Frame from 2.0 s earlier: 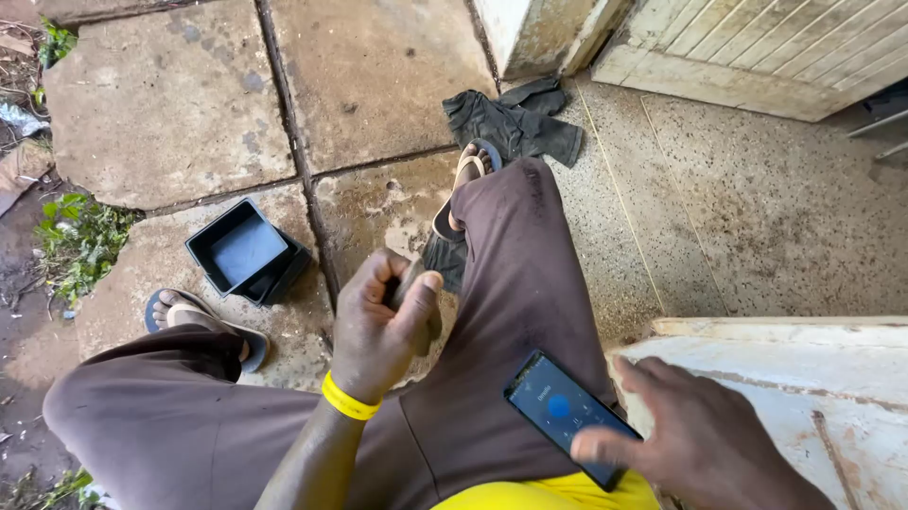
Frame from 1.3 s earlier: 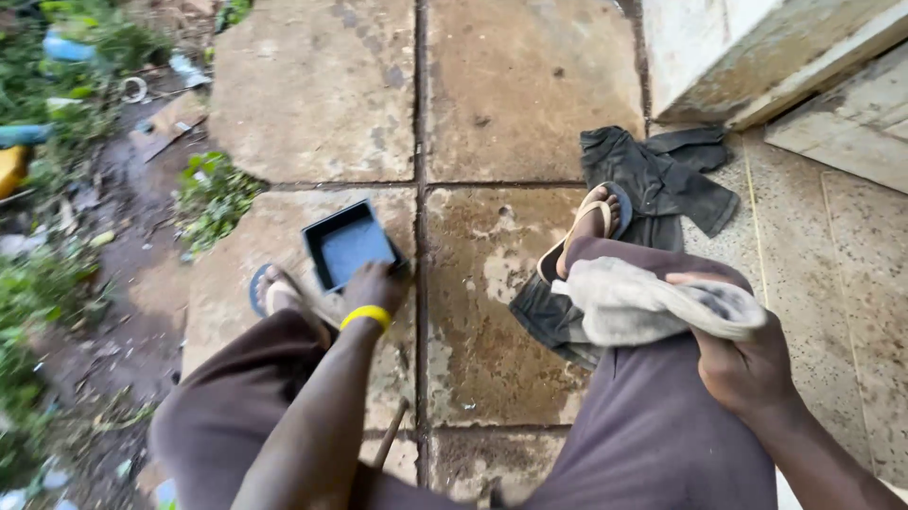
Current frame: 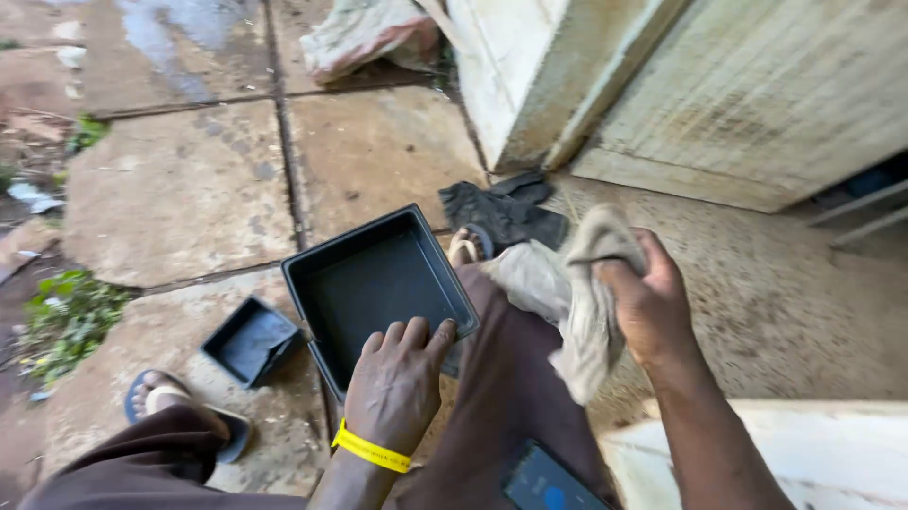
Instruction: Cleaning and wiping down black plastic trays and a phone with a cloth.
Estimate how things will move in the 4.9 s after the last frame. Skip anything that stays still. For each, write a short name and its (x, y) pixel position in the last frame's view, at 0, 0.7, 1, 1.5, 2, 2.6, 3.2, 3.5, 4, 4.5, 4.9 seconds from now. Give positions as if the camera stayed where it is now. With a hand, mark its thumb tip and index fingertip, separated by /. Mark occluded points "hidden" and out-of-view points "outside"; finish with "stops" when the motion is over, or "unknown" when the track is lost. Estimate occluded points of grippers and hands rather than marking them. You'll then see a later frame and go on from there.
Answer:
black square plastic tray: (377, 295) (432, 271) (424, 313) (424, 300) (424, 297) (419, 291) (435, 304) (421, 294) (407, 226) (398, 242) (441, 291)
light grey wiping cloth: (593, 300) (538, 351) (535, 346) (549, 357) (542, 344) (542, 349) (519, 269) (538, 343) (581, 361) (610, 324) (482, 240)
left hand: (432, 364)/(449, 322) (493, 344)/(479, 280) (378, 274)/(312, 224) (360, 295)/(346, 251) (359, 303)/(344, 251) (360, 305)/(349, 248) (366, 311)/(357, 252) (363, 315)/(352, 256) (424, 284)/(446, 263) (346, 272)/(330, 197) (395, 275)/(366, 235)
right hand: (612, 261)/(605, 235) (516, 316)/(514, 300) (509, 313)/(510, 294) (537, 311)/(531, 301) (516, 301)/(528, 300) (522, 309)/(528, 309) (483, 223)/(484, 215) (525, 314)/(523, 299) (570, 303)/(567, 292) (628, 293)/(625, 263) (481, 245)/(491, 226)

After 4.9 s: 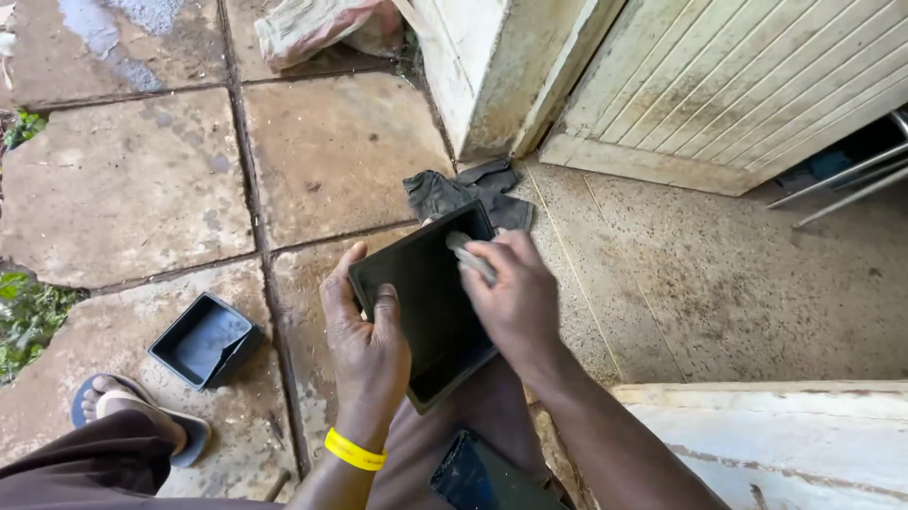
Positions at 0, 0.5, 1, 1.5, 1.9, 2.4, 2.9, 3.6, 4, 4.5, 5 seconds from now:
black square plastic tray: (430, 303) (434, 285) (419, 306) (420, 295) (427, 295) (436, 297) (426, 304) (431, 302) (437, 313) (441, 309) (443, 300)
light grey wiping cloth: (471, 255) (498, 305) (439, 274) (422, 267) (497, 321) (401, 291) (476, 298) (500, 309) (496, 349) (555, 339) (522, 299)
left hand: (385, 286)/(360, 247) (377, 277)/(369, 259) (373, 312)/(362, 264) (379, 313)/(369, 261) (382, 300)/(362, 255) (384, 303)/(375, 259) (378, 321)/(378, 263) (374, 327)/(378, 268) (376, 323)/(379, 264) (395, 306)/(382, 268) (380, 304)/(398, 262)
right hand: (470, 261)/(480, 242) (398, 270)/(399, 264) (425, 264)/(432, 247) (399, 269)/(397, 246) (371, 294)/(366, 268) (388, 282)/(399, 277) (468, 217)/(476, 215) (502, 244)/(502, 247) (514, 289)/(513, 292) (581, 282)/(569, 278) (510, 271)/(516, 270)

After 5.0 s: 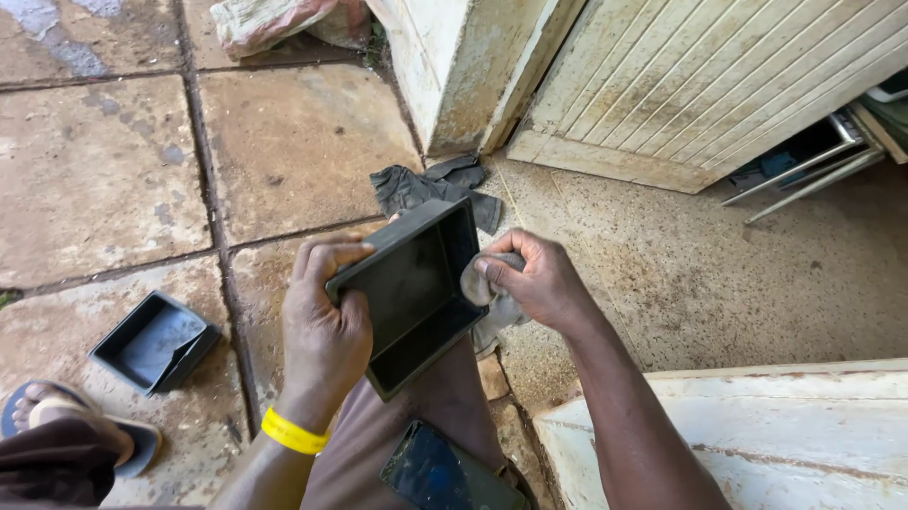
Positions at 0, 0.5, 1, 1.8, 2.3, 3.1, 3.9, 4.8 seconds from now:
black square plastic tray: (410, 295) (414, 297) (406, 296) (416, 294) (431, 284) (421, 279) (446, 288) (433, 280)
light grey wiping cloth: (491, 295) (510, 366) (499, 356) (491, 350) (466, 358) (421, 373) (454, 349) (415, 377)
left hand: (345, 298)/(364, 255) (351, 309)/(369, 267) (346, 309)/(361, 266) (353, 303)/(369, 257) (381, 312)/(397, 262) (368, 323)/(379, 273) (395, 322)/(414, 275) (371, 323)/(385, 273)
right hand: (479, 267)/(485, 267) (487, 316)/(492, 311) (483, 320)/(489, 322) (484, 310)/(491, 306) (457, 304)/(458, 302) (411, 377)/(411, 362) (456, 341)/(470, 327) (422, 389)/(414, 379)

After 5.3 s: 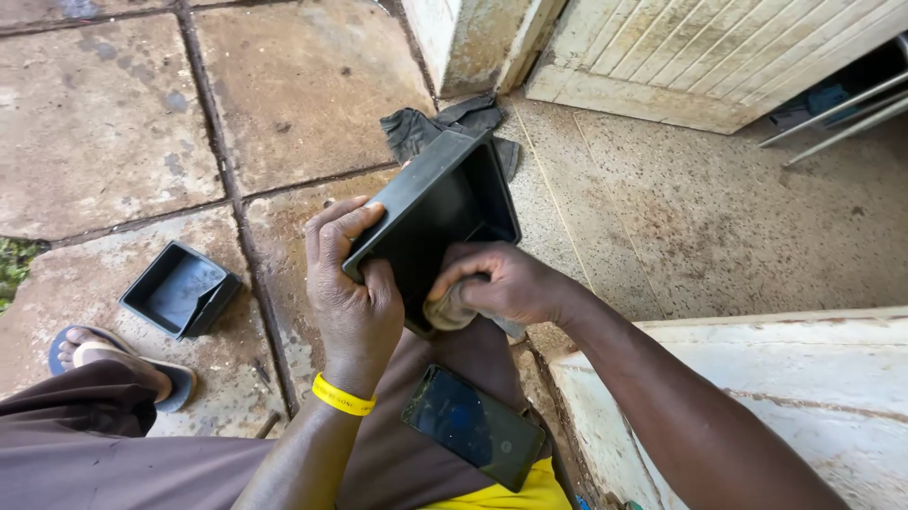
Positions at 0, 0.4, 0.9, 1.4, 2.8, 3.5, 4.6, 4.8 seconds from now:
light grey wiping cloth: (454, 307) (435, 302) (498, 259) (454, 255) (613, 295) (441, 244) (457, 250) (492, 283)
left hand: (363, 263)/(372, 214) (403, 222)/(350, 217) (376, 272)/(350, 183) (414, 253)/(383, 216) (386, 242)/(389, 256) (393, 241)/(391, 242) (413, 254)/(380, 223) (413, 253)/(378, 222)
right hand: (453, 320)/(435, 321) (433, 304)/(422, 286) (479, 236)/(472, 219) (467, 261)/(458, 254) (649, 276)/(646, 266) (426, 277)/(448, 229) (451, 230)/(456, 167) (434, 248)/(407, 206)

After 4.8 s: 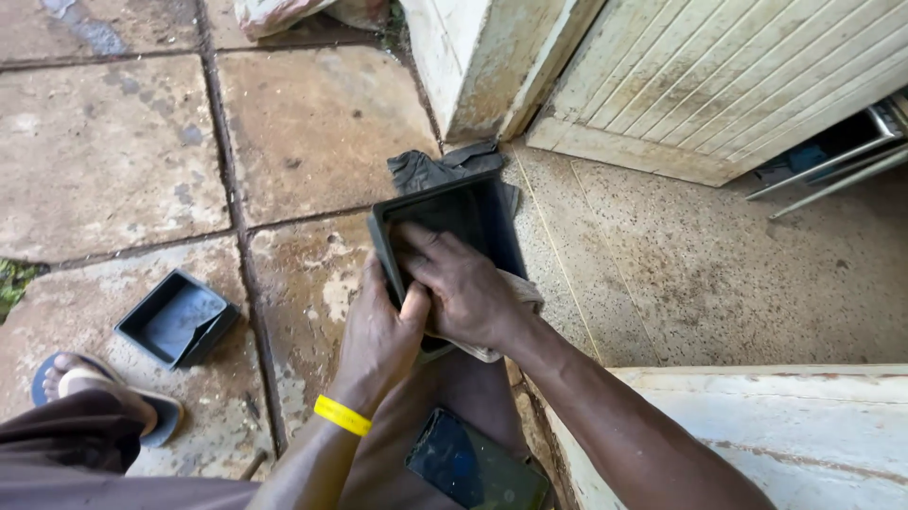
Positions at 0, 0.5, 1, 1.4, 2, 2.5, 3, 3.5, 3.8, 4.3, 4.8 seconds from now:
black square plastic tray: (447, 255) (433, 250) (433, 245) (438, 250) (435, 246) (446, 261) (483, 219) (482, 247) (511, 228) (509, 223) (432, 381)
light grey wiping cloth: (490, 312) (451, 278) (456, 290) (458, 300) (463, 297) (543, 331) (523, 327) (518, 348) (557, 353) (587, 351) (620, 365)
smartphone with cracked screen: (477, 462) (477, 462) (477, 462) (477, 462) (477, 462) (477, 462) (489, 470) (504, 480) (514, 487) outside outside
left hand: (413, 281)/(379, 250) (412, 290)/(378, 244) (409, 278)/(379, 246) (413, 279)/(382, 250) (409, 281)/(384, 255) (423, 277)/(406, 259) (460, 411)/(481, 346) (467, 426)/(468, 400) (462, 482)/(475, 443) outside/(364, 412) (344, 421)/(260, 301)
right hand: (433, 276)/(408, 235) (450, 253)/(455, 201) (469, 268)/(463, 235) (478, 281)/(467, 257) (486, 277)/(474, 249) (532, 258)/(539, 256) (527, 272)/(539, 289) (526, 299)/(538, 317) (558, 302)/(570, 316) (584, 287)/(610, 317) (633, 305)/(598, 305)

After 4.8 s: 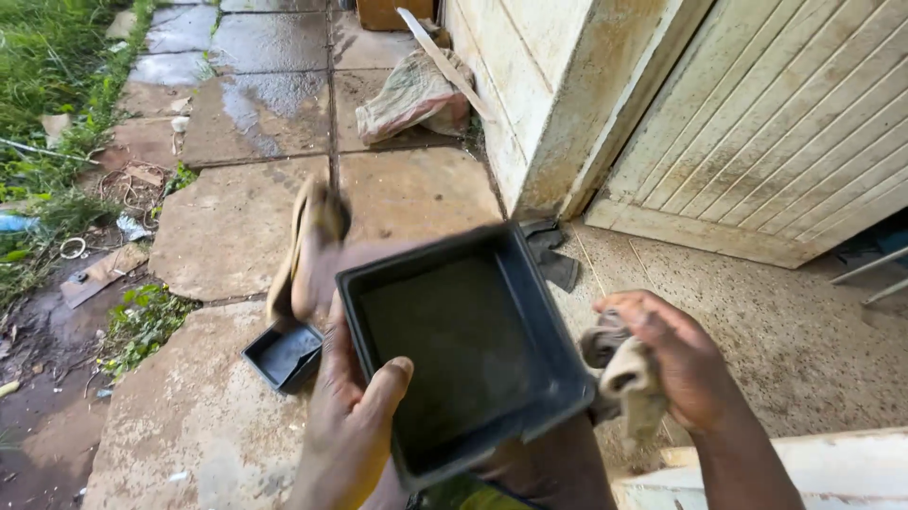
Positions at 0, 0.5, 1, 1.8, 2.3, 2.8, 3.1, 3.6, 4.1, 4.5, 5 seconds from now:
black square plastic tray: (461, 347) (458, 352) (546, 315) (534, 284) (540, 269) (538, 259) (525, 260) (521, 258) (520, 257) (521, 259) (528, 267)
light grey wiping cloth: (624, 375) (571, 348) (544, 362) (507, 383) (564, 439) (538, 361) (525, 367) (562, 380) (553, 367) stops
left hand: (401, 358)/(359, 285) (420, 298)/(410, 241) (471, 379)/(426, 247) (476, 335)/(519, 259) (470, 306)/(503, 247) (464, 299)/(491, 228) (457, 309)/(463, 219) (456, 305)/(441, 217) (461, 308)/(441, 218) (479, 289)/(442, 226) (511, 301)/(475, 259)
right hand: (629, 322)/(606, 327) (594, 339)/(577, 315) (515, 372)/(539, 314) (499, 333)/(503, 296) (556, 406)/(564, 413) (547, 338)/(548, 323) (533, 361)/(528, 332) (577, 359)/(569, 342) (567, 351)/(560, 332) (548, 354)/(552, 341) (545, 352)/(545, 332)

